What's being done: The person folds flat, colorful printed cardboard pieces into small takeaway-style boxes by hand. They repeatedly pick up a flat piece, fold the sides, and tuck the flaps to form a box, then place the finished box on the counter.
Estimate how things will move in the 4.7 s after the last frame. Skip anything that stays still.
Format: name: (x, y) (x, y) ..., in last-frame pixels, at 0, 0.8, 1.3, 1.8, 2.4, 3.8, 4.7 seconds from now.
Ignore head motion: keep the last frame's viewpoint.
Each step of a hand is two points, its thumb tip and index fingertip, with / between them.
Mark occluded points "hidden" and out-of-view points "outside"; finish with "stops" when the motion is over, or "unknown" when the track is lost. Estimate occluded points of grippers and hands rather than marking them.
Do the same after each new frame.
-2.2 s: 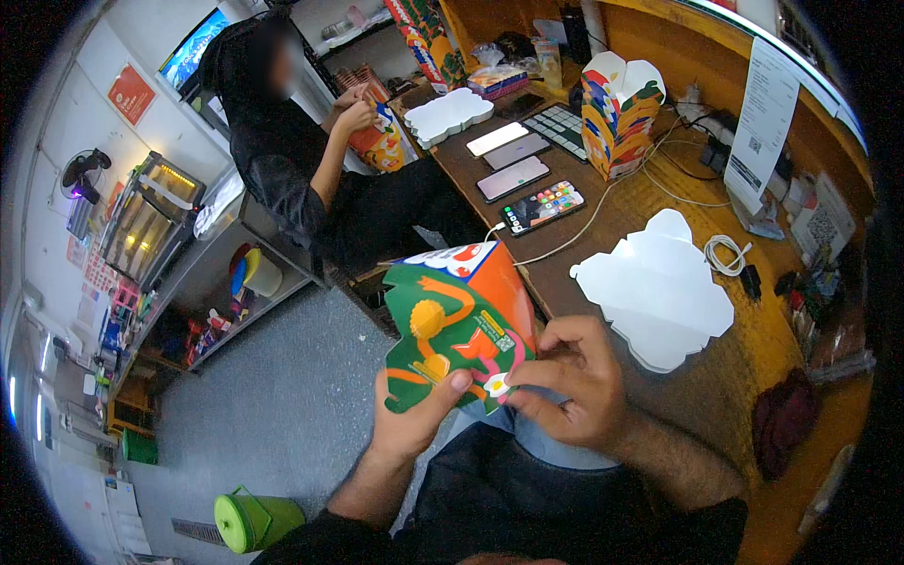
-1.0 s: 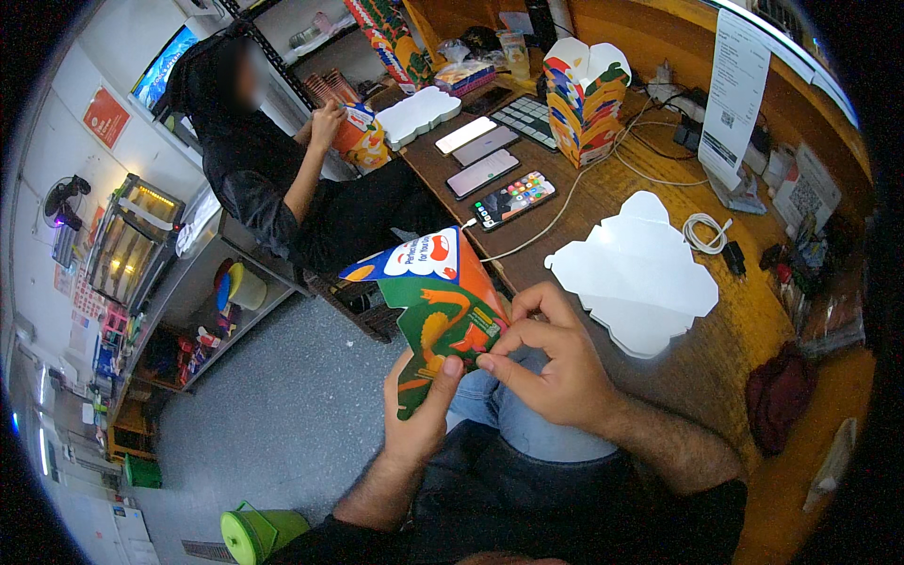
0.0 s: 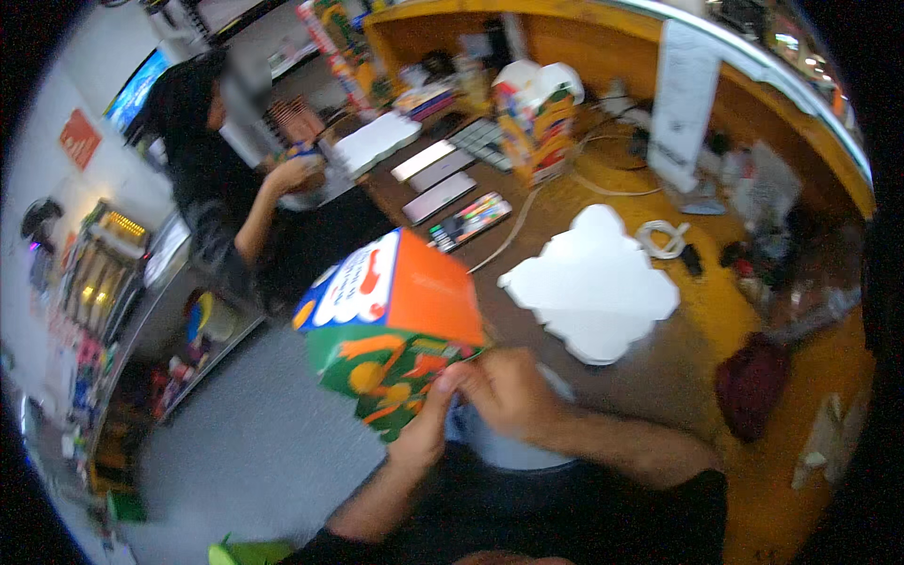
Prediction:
green, blue and orange printed cardboard box: (398, 322) (391, 302) (408, 347) (436, 378) (435, 389) (429, 411) (421, 404)
left hand: (448, 379)/(441, 356) (418, 361)/(419, 339) (275, 430)/(377, 346) (425, 398)/(434, 377) (441, 410)/(453, 387) (436, 406)/(431, 383) (429, 391)/(428, 381)
right hand: (445, 373)/(452, 363) (455, 353)/(469, 305) (441, 391)/(458, 285) (440, 394)/(420, 346) (449, 386)/(420, 362) (472, 397)/(455, 393) (463, 404)/(450, 382)

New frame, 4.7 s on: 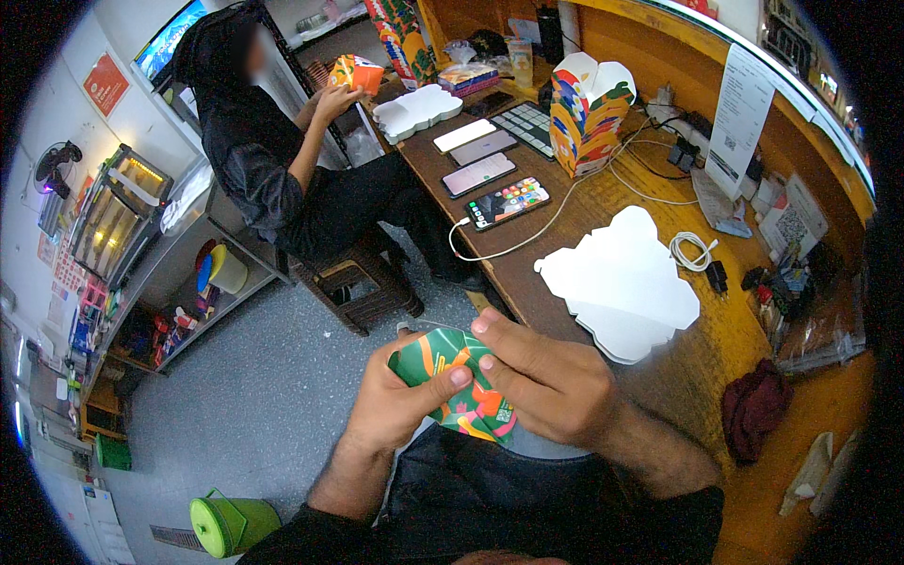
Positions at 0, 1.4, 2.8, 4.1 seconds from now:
green, blue and orange printed cardboard box: (455, 381) (438, 366) (445, 357) (445, 371)
left hand: (465, 368)/(464, 358) (454, 420)/(454, 405) (457, 414)/(472, 398) (402, 443)/(386, 327)
right hand: (499, 388)/(491, 363) (480, 415)/(442, 367) (486, 411)/(463, 334) (470, 441)/(457, 416)

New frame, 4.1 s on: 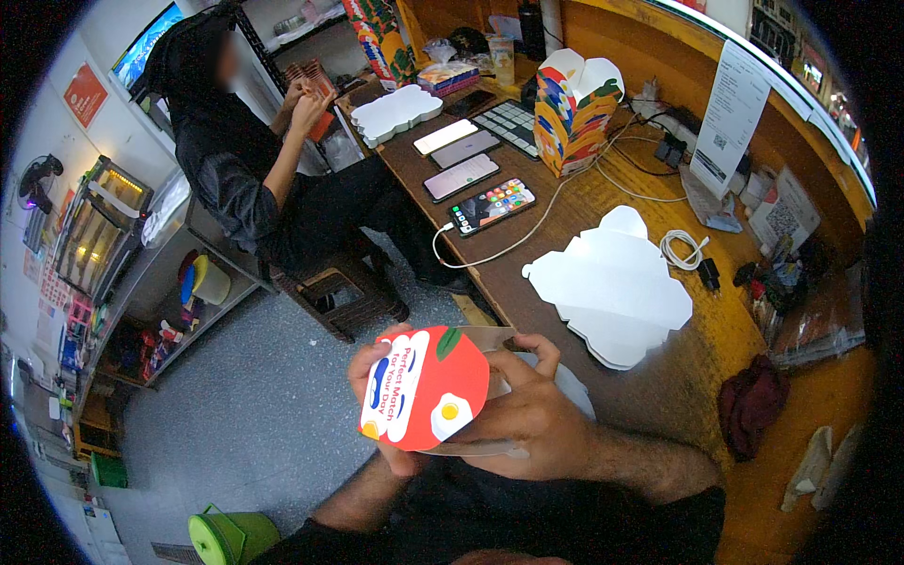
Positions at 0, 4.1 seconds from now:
green, blue and orange printed cardboard box: (435, 390) (578, 69)
left hand: (396, 469)/(371, 346) outside/(125, 533)
right hand: (465, 458)/(451, 435) (573, 323)/(577, 306)

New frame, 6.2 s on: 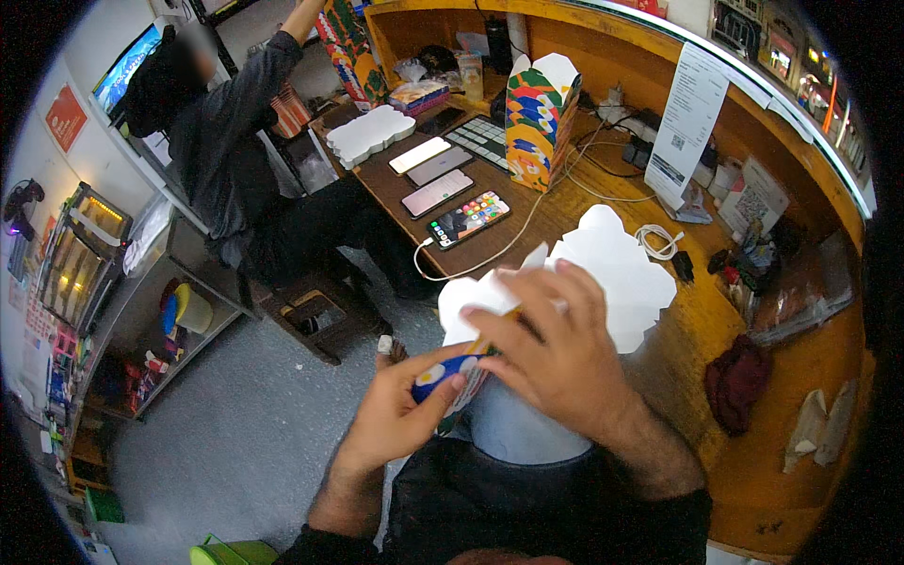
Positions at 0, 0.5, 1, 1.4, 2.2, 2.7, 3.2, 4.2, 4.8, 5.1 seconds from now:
yellow and red printed cardboard box with white inside: (487, 322) (457, 344) (455, 331) (442, 349) (406, 358) (409, 342) (408, 322) (390, 334) (382, 325) (402, 308)
left hand: (467, 390)/(465, 354) (403, 461)/(445, 349) (420, 471)/(435, 424) (397, 469)/(427, 460) (423, 433)/(423, 435) (448, 445)/(440, 430) (408, 394)/(389, 331) (434, 415)/(407, 374) (459, 410)/(436, 366) (458, 387)/(434, 351)
right hand: (497, 367)/(485, 323) (466, 396)/(481, 305) (463, 434)/(461, 395) (470, 448)/(453, 432) (464, 448)/(453, 426) (478, 446)/(469, 432) (467, 404)/(474, 383) (466, 408)/(472, 390) (471, 384)/(478, 346) (463, 370)/(472, 341)

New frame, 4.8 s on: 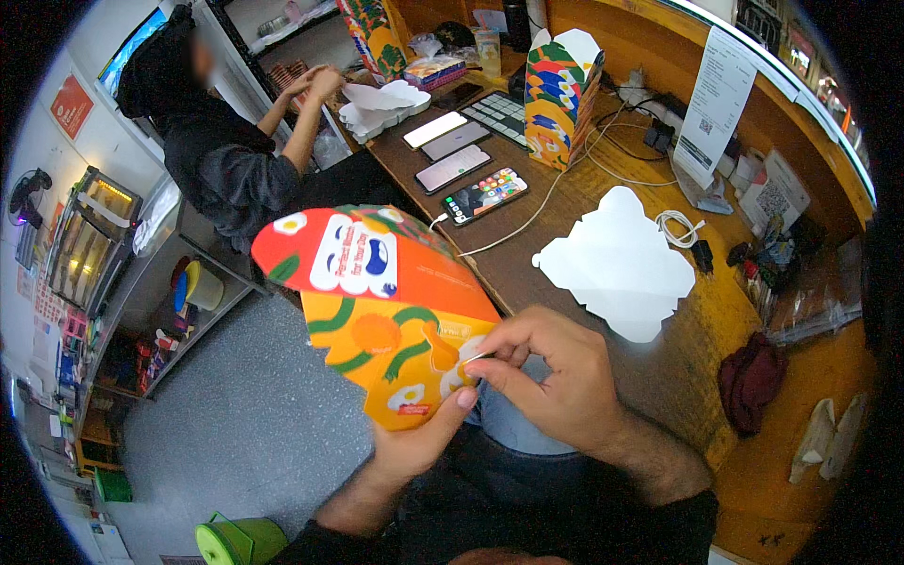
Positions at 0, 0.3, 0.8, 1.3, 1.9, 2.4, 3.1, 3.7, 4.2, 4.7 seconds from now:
yellow and red printed cardboard box with white inside: (388, 304) (411, 286) (402, 295) (415, 296) (465, 360) (443, 308) (435, 366) (445, 370) stops
left hand: (467, 395)/(445, 347) (468, 371)/(443, 331) (493, 378)/(470, 339) (446, 367)/(445, 333) (456, 396)/(454, 334) (422, 398)/(450, 378) (422, 405)/(430, 390) (443, 394)/(417, 337) (457, 397)/(455, 368) (462, 397)/(463, 362)
right hand: (481, 368)/(490, 328) (473, 353)/(484, 322) (495, 340)/(495, 349) (486, 335)/(500, 316) (465, 379)/(464, 281) (472, 400)/(448, 358) (465, 408)/(452, 388) (489, 391)/(472, 387) (501, 391)/(477, 371) (496, 383)/(500, 376)

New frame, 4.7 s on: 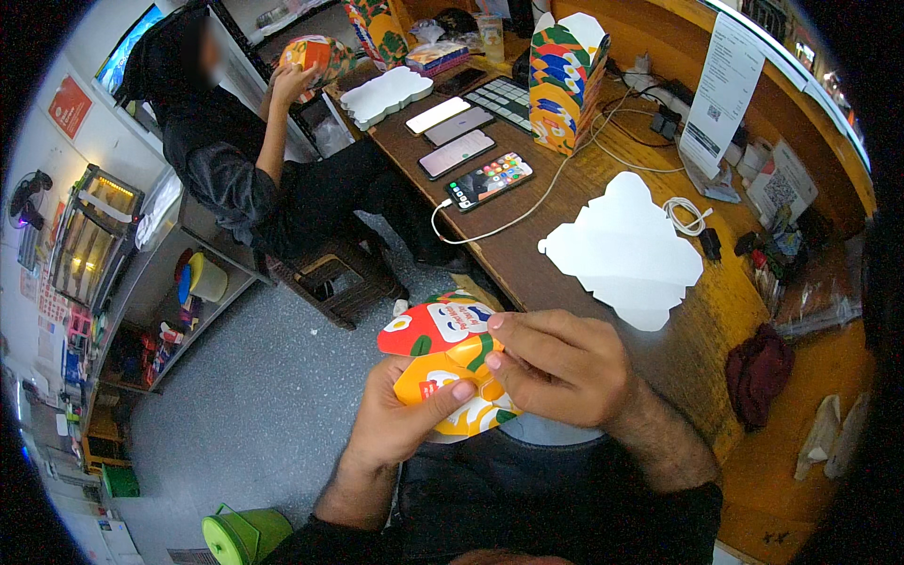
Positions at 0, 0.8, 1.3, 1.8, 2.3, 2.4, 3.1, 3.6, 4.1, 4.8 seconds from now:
yellow and red printed cardboard box with white inside: (449, 364) (451, 361) (446, 346) (453, 364) (442, 334) (440, 336) (485, 274) (453, 307) (447, 309) (455, 379)
left hand: (467, 388)/(468, 351) (472, 376)/(473, 345) (455, 380)/(457, 348) (460, 392)/(454, 329) (465, 394)/(466, 372) (465, 392)/(467, 372) (484, 450)/(443, 410) (444, 409)/(362, 294) (383, 333)/(386, 309) (447, 372)/(464, 356)
right hand: (503, 374)/(506, 366) (504, 379)/(499, 353) (504, 378)/(488, 362) (498, 358)/(481, 330) (495, 381)/(497, 361) (489, 385)/(500, 370) (499, 364)/(528, 277) (472, 402)/(500, 337) (538, 435)/(562, 198) (489, 385)/(507, 244)

